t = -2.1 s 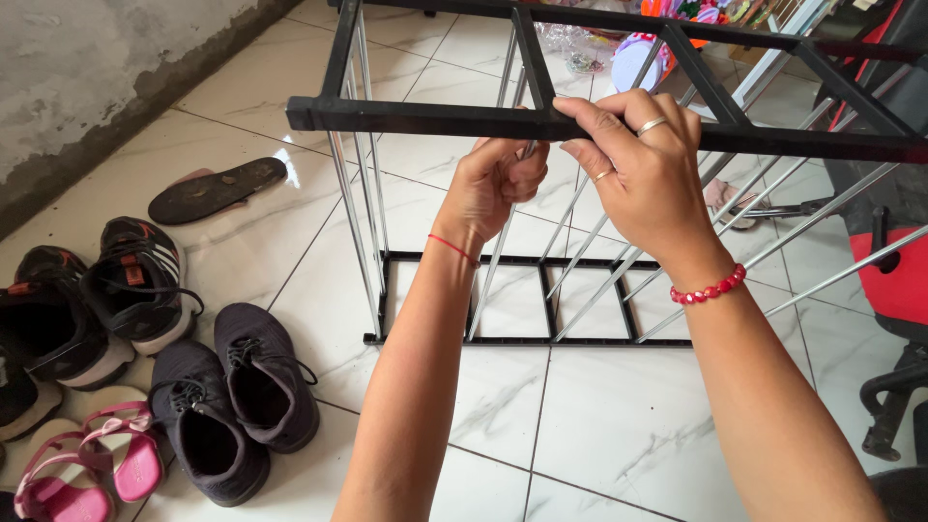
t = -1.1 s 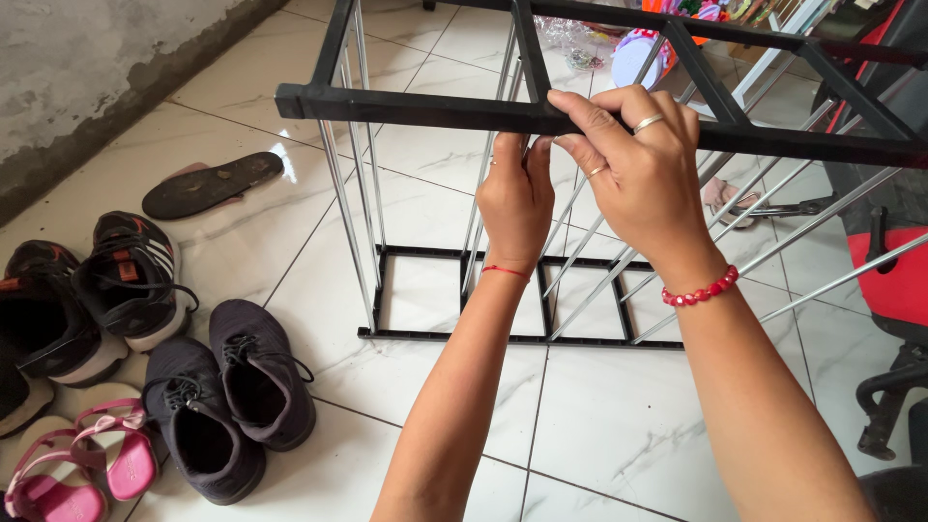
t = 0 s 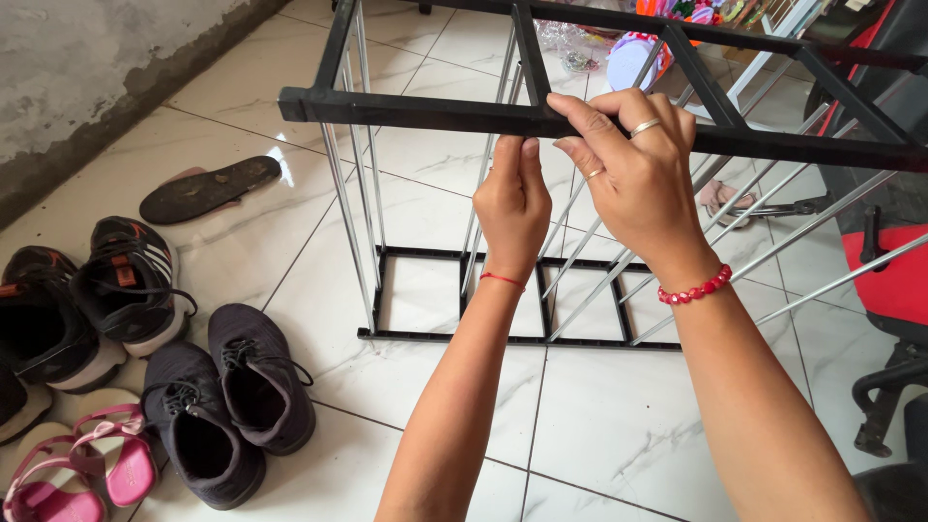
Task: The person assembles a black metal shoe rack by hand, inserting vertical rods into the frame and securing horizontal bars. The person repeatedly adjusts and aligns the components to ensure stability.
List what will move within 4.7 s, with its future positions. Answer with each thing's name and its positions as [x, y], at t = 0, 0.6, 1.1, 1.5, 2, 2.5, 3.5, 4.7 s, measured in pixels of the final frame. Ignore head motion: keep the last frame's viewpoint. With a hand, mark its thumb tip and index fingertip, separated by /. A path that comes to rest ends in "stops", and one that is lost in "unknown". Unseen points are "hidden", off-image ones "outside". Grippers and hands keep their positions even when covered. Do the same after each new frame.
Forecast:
black shoe rack with silver rods: [606, 180] [604, 180] [609, 182] [588, 188] [588, 188] [588, 188] [588, 188] [609, 200]
silver metal rod: [497, 236] [495, 238] [496, 240] [502, 240] [509, 231] [517, 237] [497, 230] [508, 237]
left hand: [531, 140]/[531, 142] [525, 144]/[536, 143] [521, 143]/[537, 164] [521, 151]/[532, 187] [516, 206]/[514, 234] [522, 214]/[519, 246] [489, 151]/[491, 124] [483, 129]/[455, 109]
right hand: [558, 147]/[559, 105] [556, 149]/[556, 100] [555, 148]/[557, 109] [528, 265]/[545, 227] [473, 283]/[473, 282] [475, 283]/[473, 285] [503, 187]/[515, 168] [518, 148]/[541, 132]

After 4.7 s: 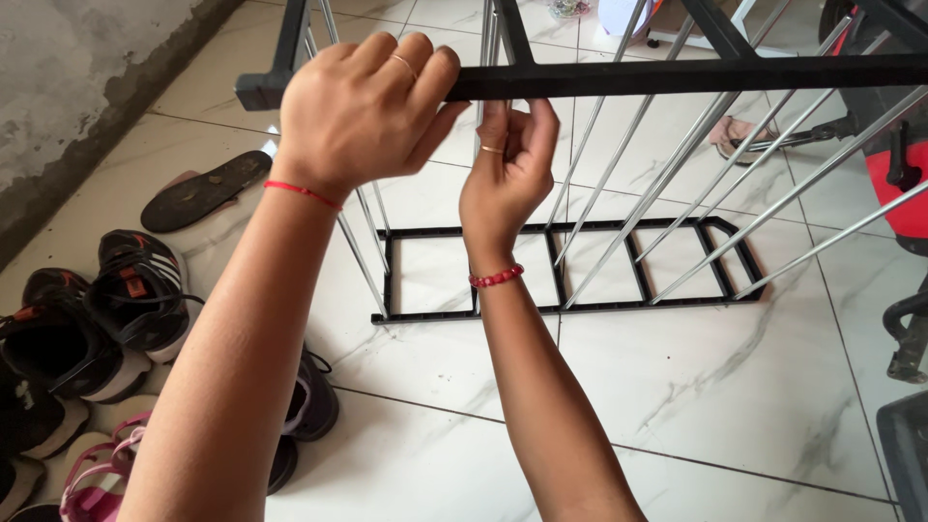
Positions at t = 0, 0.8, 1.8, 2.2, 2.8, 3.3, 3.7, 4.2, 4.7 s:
black shoe rack with silver rods: [594, 152] [574, 162] [556, 153] [554, 154] [555, 155] [552, 149] [553, 150] [558, 149] [564, 145]
silver metal rod: [493, 203] [469, 208] [474, 195] [483, 191] [481, 195] [479, 192] [477, 192] [476, 195] [456, 192]
left hand: [450, 90]/[417, 72] [435, 102]/[405, 82] [508, 99]/[510, 88] [519, 102]/[521, 82] [521, 111]/[522, 93] [516, 102]/[526, 72] [511, 104]/[535, 115] [501, 100]/[522, 130] [450, 91]/[458, 54]
right hand: [492, 107]/[515, 87] [466, 127]/[474, 96] [537, 89]/[522, 48] [544, 88]/[514, 49] [525, 112]/[507, 52] [533, 106]/[512, 50] [520, 105]/[507, 48] [514, 104]/[485, 46] [526, 105]/[497, 46]

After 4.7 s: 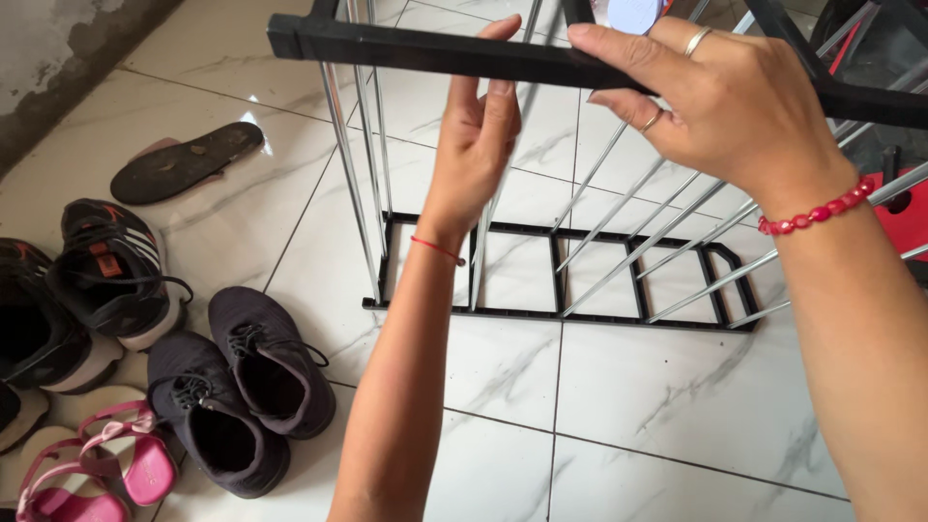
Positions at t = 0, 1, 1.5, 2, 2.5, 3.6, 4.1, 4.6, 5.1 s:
black shoe rack with silver rods: [616, 152] [612, 148] [609, 153] [592, 153] [569, 145] [572, 144] [578, 140] stops
left hand: [506, 82]/[513, 39] [557, 80]/[577, 83] [560, 83]/[578, 70] [541, 75]/[541, 51] [558, 62]/[537, 48] [553, 69]/[566, 82] [544, 65]/[558, 82] [538, 72]/[554, 70] [543, 74]/[553, 81]
right hand: [596, 107]/[580, 36] [598, 70]/[597, 27] [602, 64]/[596, 25] [578, 82]/[568, 11] [565, 78]/[540, 5] [558, 71]/outside [560, 77]/[547, 4] [552, 79]/[538, 2] [557, 73]/outside

